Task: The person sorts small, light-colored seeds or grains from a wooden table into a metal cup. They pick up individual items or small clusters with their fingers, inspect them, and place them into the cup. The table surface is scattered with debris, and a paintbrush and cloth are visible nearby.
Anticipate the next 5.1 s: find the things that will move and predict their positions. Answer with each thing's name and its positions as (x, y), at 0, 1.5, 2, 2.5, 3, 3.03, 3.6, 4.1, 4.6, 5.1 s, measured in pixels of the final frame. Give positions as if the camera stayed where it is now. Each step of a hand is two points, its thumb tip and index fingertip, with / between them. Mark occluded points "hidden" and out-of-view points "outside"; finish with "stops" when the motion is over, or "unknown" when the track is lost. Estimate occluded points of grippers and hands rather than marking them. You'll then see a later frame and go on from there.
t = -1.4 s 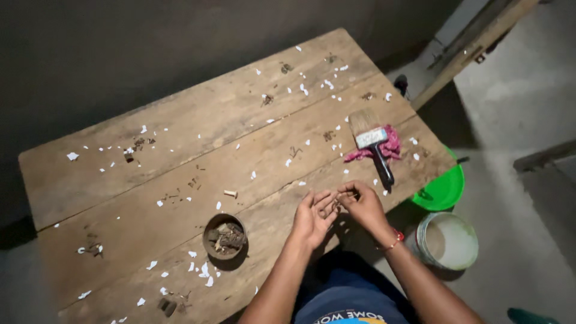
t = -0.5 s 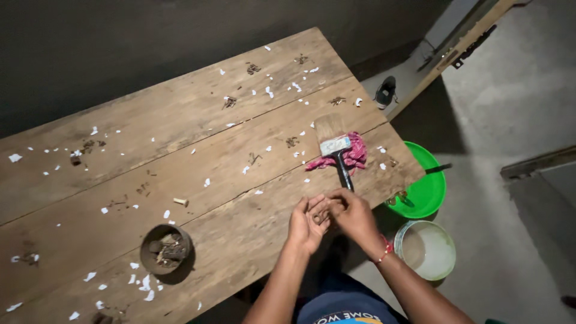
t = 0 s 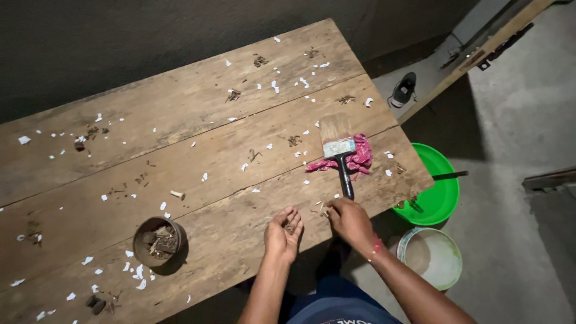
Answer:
bunch of rusty nails with a metal ring: (290, 228) (292, 214) (293, 218) (295, 219) (297, 221) (298, 220) (310, 216) (277, 211) (219, 237) (199, 242)
left hand: (285, 213)/(291, 207) (281, 204)/(294, 198) (278, 204)/(293, 199) (278, 205)/(296, 201) (279, 205)/(298, 201) (280, 205)/(298, 201) (290, 202)/(309, 196) (233, 236)/(250, 216) (206, 227)/(200, 236) (168, 237)/(173, 245)
right hand: (329, 210)/(329, 204) (314, 213)/(317, 210) (304, 214)/(303, 210) (335, 202)/(333, 197) (330, 204)/(331, 201) (330, 204)/(332, 201) (327, 199)/(320, 197) (286, 196)/(265, 195) (210, 218)/(194, 225) (194, 222)/(181, 230)

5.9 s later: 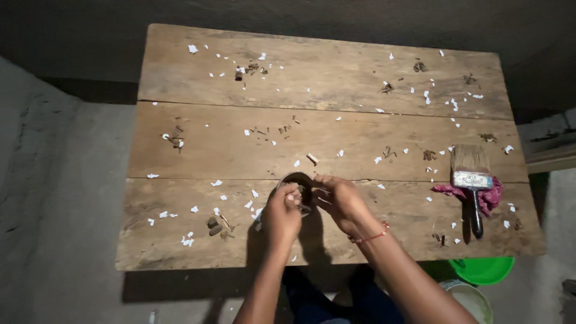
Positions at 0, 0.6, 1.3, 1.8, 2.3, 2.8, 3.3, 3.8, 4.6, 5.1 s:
few thin nails: hidden (389, 241) (389, 241) (389, 241) (377, 238) (366, 234) (368, 231) (370, 230) (375, 225) (370, 229)
left hand: (290, 195)/(293, 186) (396, 222)/(397, 216) (406, 221)/(409, 222) (399, 212)/(408, 220) (395, 220)/(404, 225) (391, 219)/(399, 220) (396, 218)/(403, 219) (401, 218)/(409, 219) (408, 215)/(417, 213) (399, 214)/(409, 215)
right hand: (325, 181)/(317, 180) (410, 225)/(407, 223) (438, 225)/(438, 230) (456, 235)/(455, 232) (436, 238)/(436, 234) (446, 235)/(447, 231) (451, 239)/(453, 237) (433, 238)/(436, 237) (449, 243)/(449, 237) (435, 248)/(438, 245)

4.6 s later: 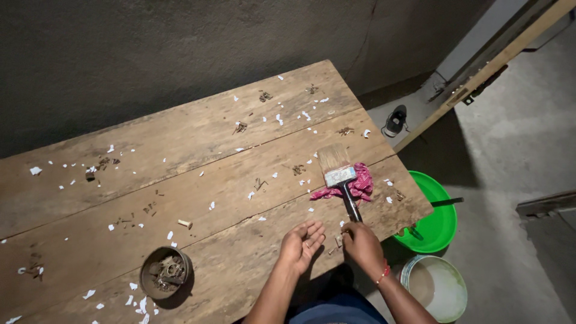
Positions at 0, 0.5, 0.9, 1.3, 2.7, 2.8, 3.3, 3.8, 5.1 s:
small square metal plate: (339, 240) (339, 240) (339, 240) (339, 240) (339, 240) (339, 240) (341, 235) (278, 251) (181, 267)
left hand: (305, 227)/(314, 221) (299, 230)/(310, 225) (303, 229)/(314, 227) (300, 234)/(309, 228) (308, 238)/(313, 229) (311, 239)/(314, 229) (306, 238)/(305, 231) (251, 241)/(259, 233) (149, 293)/(165, 280)
right hand: (346, 235)/(345, 229) (331, 248)/(332, 243) (325, 239)/(322, 235) (348, 239)/(348, 235) (367, 233)/(364, 226) (367, 234)/(365, 228) (338, 235)/(339, 232) (282, 230)/(272, 234) (218, 245)/(212, 250)

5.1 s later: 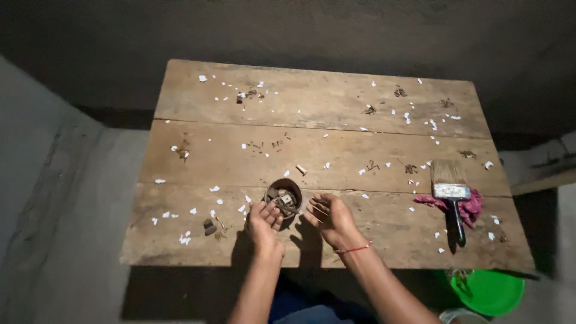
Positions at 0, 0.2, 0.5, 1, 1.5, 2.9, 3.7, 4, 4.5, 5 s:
dark rusty metal chunks: (210, 227) (210, 227) (210, 227) (210, 227) (208, 213) (201, 231) (195, 227) (207, 231) (215, 231) (262, 213)
left hand: (256, 203)/(266, 201) (263, 218)/(268, 219) (259, 233)/(264, 233) (224, 227)/(220, 235) (211, 215)/(211, 211) (196, 221)/(200, 216) (188, 217)/(198, 211) (197, 223)/(206, 215) (209, 215)/(217, 212) (236, 192)/(258, 195)
right hand: (323, 195)/(315, 197) (328, 203)/(319, 204) (312, 212)/(304, 214) (253, 222)/(251, 225) (237, 227)/(240, 228) (205, 218)/(210, 217) (224, 218)/(227, 214) (207, 232)/(208, 222) (226, 217)/(224, 217) (284, 206)/(273, 196)

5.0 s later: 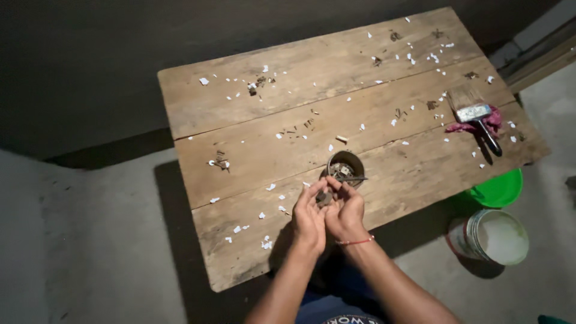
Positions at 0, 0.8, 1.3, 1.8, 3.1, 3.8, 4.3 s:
dark rusty metal chunks: (323, 198) hidden hidden (341, 168) stops
bunch of thin sticks and nails: (294, 219) (294, 219) (294, 219) (294, 219) (294, 219) (281, 220) (279, 221)
left hand: (304, 187)/(323, 182) (313, 170)/(328, 160) (248, 230)/(258, 227) (257, 219)/(268, 218) (276, 208)/(282, 208) (273, 206)/(282, 204) (269, 206)/(278, 204)
right hand: (345, 184)/(330, 178) (361, 164)/(355, 166) (335, 170)/(331, 173) (291, 214)/(292, 208) (303, 212)/(309, 210) (305, 200)/(305, 199) (291, 209)/(296, 207)

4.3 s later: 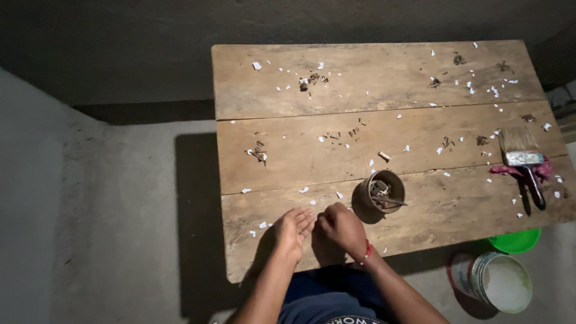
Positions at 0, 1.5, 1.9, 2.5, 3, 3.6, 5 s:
bunch of thin sticks and nails: (304, 226) (305, 234) (306, 236) (350, 206) (414, 189) (444, 180) (391, 192)
left hand: (296, 209)/(305, 208) (301, 215)/(309, 216) (303, 215)/(311, 216) (341, 190)/(354, 189) (408, 181)/(421, 167) (397, 187)/(403, 169) (340, 181)/(355, 175)
right hand: (322, 218)/(327, 217) (335, 218)/(340, 221) (324, 234)/(324, 229) (373, 202)/(371, 202) (424, 176)/(412, 170) (466, 166)/(436, 159) (454, 189)/(415, 178)

